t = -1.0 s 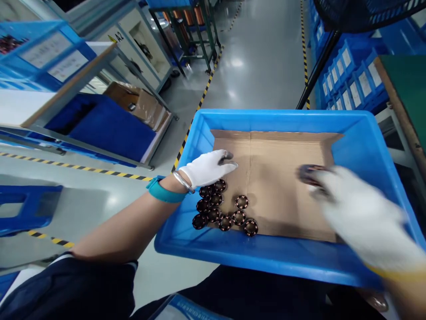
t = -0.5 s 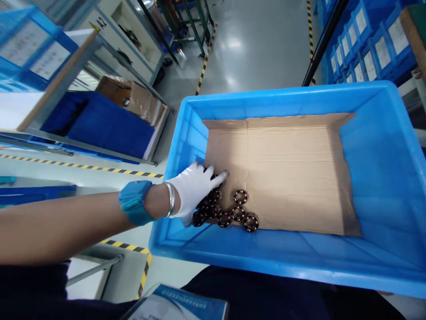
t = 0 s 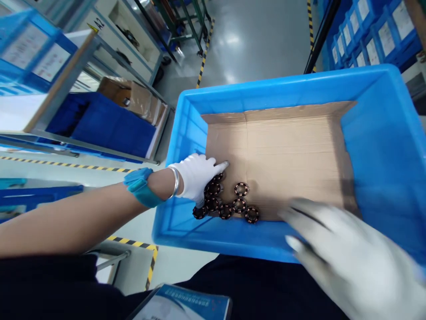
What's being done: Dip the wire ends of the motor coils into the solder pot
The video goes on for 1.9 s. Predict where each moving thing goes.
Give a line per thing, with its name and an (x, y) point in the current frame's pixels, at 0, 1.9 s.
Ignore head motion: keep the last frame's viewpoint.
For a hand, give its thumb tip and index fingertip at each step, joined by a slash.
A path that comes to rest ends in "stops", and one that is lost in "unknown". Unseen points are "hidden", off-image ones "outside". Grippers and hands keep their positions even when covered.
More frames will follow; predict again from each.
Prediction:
handful of motor coils: (211, 197) (222, 195)
handful of motor coils: (244, 204) (252, 207)
left hand: (201, 198)/(227, 163) (224, 204)/(227, 189)
right hand: (295, 233)/(279, 213) (265, 209)/(252, 190)

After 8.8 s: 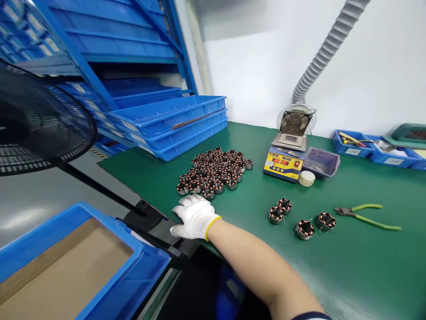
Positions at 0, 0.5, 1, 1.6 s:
group of four motor coils: (301, 220) (301, 220) (301, 220) (306, 212)
right hand: (169, 233)/(177, 211) (204, 213)/(205, 208) (227, 214)/(233, 199) (291, 206)/(310, 187)

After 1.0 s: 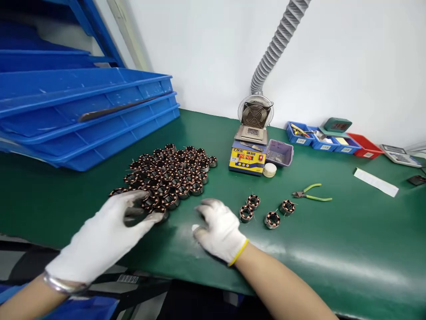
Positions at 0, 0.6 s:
group of four motor coils: (266, 212) (271, 205)
right hand: (192, 227)/(197, 207) (258, 203)/(273, 182)

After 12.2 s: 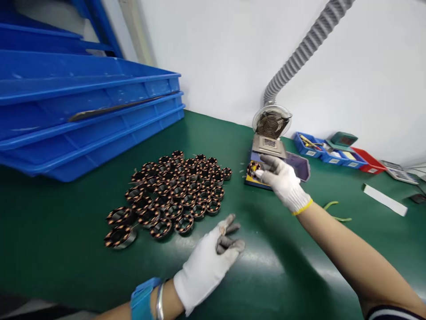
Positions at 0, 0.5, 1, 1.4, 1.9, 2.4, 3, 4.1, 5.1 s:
green-handled wire cutters: (333, 211) (333, 211) (333, 211) (333, 211) (333, 211) (333, 211) (333, 211) (333, 211) (333, 200)
copper-wound motor coil: (254, 169) (230, 215) (286, 145) (284, 135) (292, 135) (287, 140) (278, 142) (290, 162) (290, 226)
left hand: (239, 243)/(233, 218) (227, 223)/(225, 205) (236, 240)/(233, 217) (235, 242)/(235, 221) (235, 242)/(236, 224) (236, 244)/(237, 227) (236, 243)/(238, 230) stops
right hand: (255, 171)/(259, 156) (232, 211)/(228, 210) (283, 154)/(284, 140) (284, 143)/(284, 133) (291, 141)/(294, 130) (288, 137)/(288, 138) (278, 141)/(280, 138) (293, 161)/(289, 164) (330, 205)/(331, 205)

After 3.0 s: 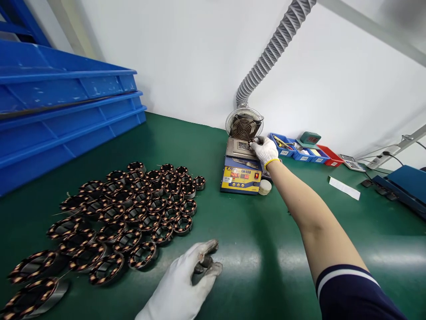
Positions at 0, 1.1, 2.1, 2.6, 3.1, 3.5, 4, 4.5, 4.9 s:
green-handled wire cutters: (299, 212) (299, 212) (306, 196) (309, 195) stops
copper-wound motor coil: (254, 144) (266, 163) (271, 227) (276, 227) (291, 202) stops
copper-wound motor coil: hidden hidden hidden hidden hidden (230, 236) (238, 218) (243, 217) (242, 219)
left hand: (212, 262)/(215, 246) (215, 264)/(213, 245) (214, 262)/(212, 245) (220, 268)/(218, 247) (198, 233)/(190, 230) (235, 248)/(232, 224) (237, 226)/(237, 221) (215, 211)/(216, 223) (227, 221)/(224, 236)
right hand: (252, 143)/(254, 140) (267, 163)/(264, 167) (304, 200)/(305, 200) (274, 240)/(279, 210) (276, 213)/(290, 191) (233, 238)/(229, 223) (241, 225)/(244, 207) stops

